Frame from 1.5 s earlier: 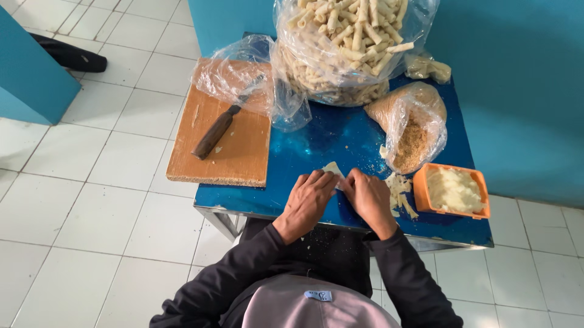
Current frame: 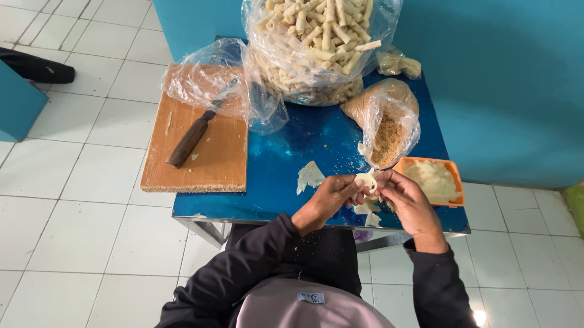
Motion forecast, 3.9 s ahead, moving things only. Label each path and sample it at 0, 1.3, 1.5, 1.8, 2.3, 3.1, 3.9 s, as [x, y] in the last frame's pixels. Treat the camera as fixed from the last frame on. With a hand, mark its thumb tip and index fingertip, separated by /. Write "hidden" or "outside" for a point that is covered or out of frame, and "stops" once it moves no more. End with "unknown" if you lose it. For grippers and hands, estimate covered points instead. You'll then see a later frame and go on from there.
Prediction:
torn scrap of pastry wrapper: [367, 180] [564, 133] [576, 124] [572, 109] outside outside outside
left hand: [362, 180]/[369, 196] [572, 129]/[565, 142] outside/[576, 129] [574, 105]/[571, 104] outside outside outside
right hand: [382, 183]/[375, 178] [575, 137]/[574, 135] [581, 130]/[572, 132] [578, 109]/[570, 112] outside outside outside

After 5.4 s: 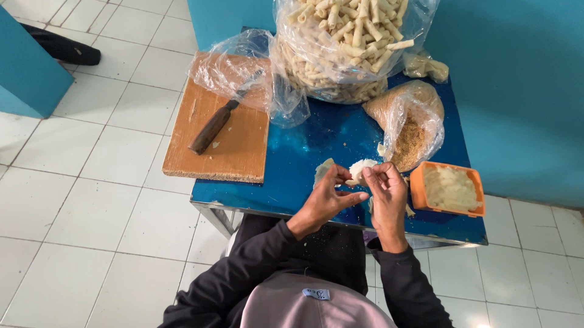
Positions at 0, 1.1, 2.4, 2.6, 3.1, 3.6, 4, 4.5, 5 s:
pale triangular pastry wrapper: [323, 169] [323, 169] [323, 169] [323, 169] [440, 186] [375, 177] stops
torn scrap of pastry wrapper: [361, 170] [435, 203] [361, 193] [377, 186] [437, 197] hidden hidden hidden hidden
left hand: [361, 196]/[349, 180] [426, 206]/[421, 207] [350, 200]/[366, 183] [355, 199]/[372, 178] [428, 208]/[437, 185] [483, 190]/[484, 162] [509, 178]/[508, 153] [495, 196]/[491, 166] [433, 170]/[428, 144]
right hand: [366, 169]/[371, 171] [434, 204]/[440, 197] [367, 200]/[365, 189] [379, 195]/[380, 180] [448, 204]/[436, 188] outside/[572, 148] [560, 172]/[574, 165] [539, 179]/[537, 163] [458, 150]/[434, 129]

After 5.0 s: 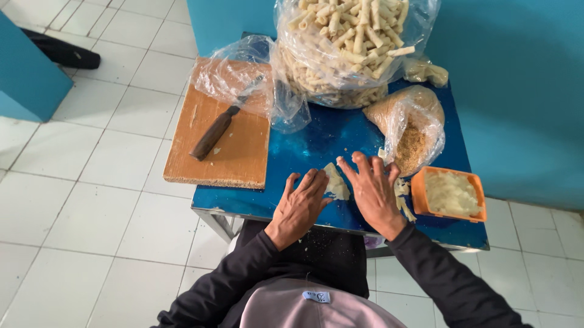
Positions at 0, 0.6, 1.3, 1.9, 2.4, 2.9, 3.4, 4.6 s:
pale triangular pastry wrapper: [336, 181] [336, 181] [336, 181] [336, 181] [437, 170] [429, 160] [411, 181] [451, 174]
left hand: [329, 202]/[326, 177] [364, 199]/[359, 177] [424, 204]/[421, 195] [432, 198]/[426, 192] [424, 178]/[430, 165] [421, 168]/[424, 157] [401, 188]/[406, 177] [446, 181]/[447, 172]
right hand: [360, 180]/[337, 161] [387, 182]/[362, 164] [504, 178]/[505, 182] [467, 175]/[469, 179] [447, 180]/[435, 171] [452, 186]/[434, 169] [429, 193]/[423, 188] [465, 192]/[453, 178]

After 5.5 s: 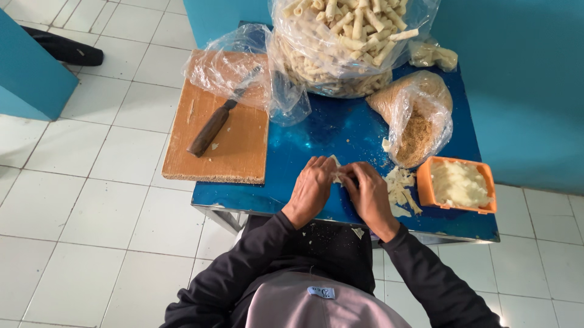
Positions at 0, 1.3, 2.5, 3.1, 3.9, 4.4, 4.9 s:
pale triangular pastry wrapper: [336, 171] [318, 165] [311, 167] [313, 148] [308, 143] [309, 141] [307, 135]
left hand: [329, 175]/[333, 169] [315, 166]/[312, 165] [305, 173]/[304, 168] [310, 151]/[306, 149] [307, 145]/[309, 137] [305, 141]/[306, 135] [303, 133]/[305, 130]
right hand: [342, 176]/[343, 170] [321, 174]/[324, 168] [317, 169]/[321, 161] [317, 154]/[320, 149] [313, 147]/[316, 138] [318, 147]/[315, 134] [313, 137]/[312, 128]

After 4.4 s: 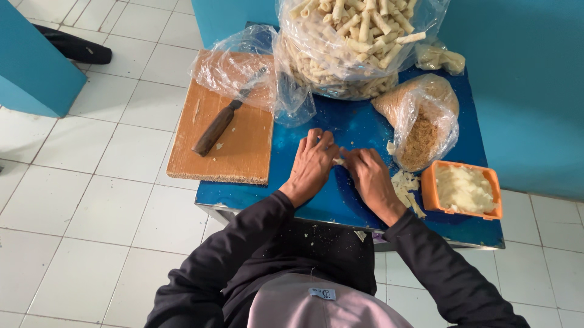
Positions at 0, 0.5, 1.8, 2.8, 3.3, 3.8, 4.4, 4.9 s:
pale triangular pastry wrapper: [338, 161] [335, 154] [391, 253] [456, 244] [439, 199] [444, 196] [450, 202] [460, 208]
left hand: [333, 161]/[335, 155] [330, 152]/[333, 148] [388, 272]/[397, 249] [450, 249]/[450, 238] [435, 203]/[437, 193] [443, 202]/[445, 191] [451, 208]/[449, 197] [460, 214]/[459, 201]
right hand: [346, 167]/[344, 152] [341, 156]/[340, 146] [406, 249]/[391, 253] [494, 265]/[508, 270] [515, 241]/[531, 228] [505, 222]/[523, 215] [460, 214]/[466, 204] [461, 220]/[474, 208]

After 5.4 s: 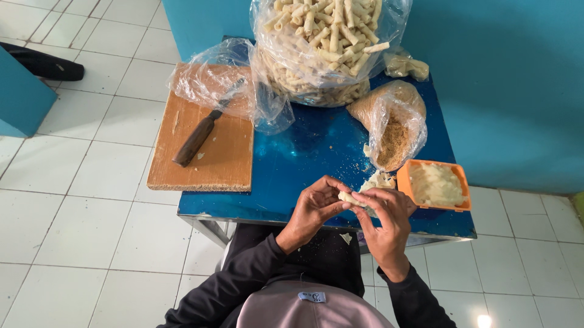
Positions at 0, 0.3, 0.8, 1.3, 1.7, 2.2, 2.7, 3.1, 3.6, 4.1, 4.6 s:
knife with dark wooden handle: [211, 118] [211, 118] [211, 118] [211, 118] [211, 118] [235, 107] [298, 127] [312, 173] [299, 176] [316, 167] [304, 175]
pale triangular pastry wrapper: [353, 200] [364, 203] [364, 201] [364, 197] [348, 188] [328, 167] [306, 144] [305, 140] [291, 140] stops
left hand: [348, 203]/[347, 190] [349, 206]/[353, 189] [354, 211]/[355, 187] [353, 200]/[354, 192] [348, 193]/[343, 184] [334, 192]/[332, 188] [308, 150]/[310, 142] [309, 144]/[305, 135] [294, 141]/[290, 132] stops
right hand: [352, 206]/[357, 192] [357, 204]/[363, 195] [362, 204]/[368, 190] [372, 204]/[378, 186] [373, 179]/[373, 161] [197, 136]/[197, 119] [350, 147]/[342, 120] [365, 202]/[364, 170] [343, 199]/[341, 168] [364, 193]/[361, 161] [346, 197]/[342, 165]

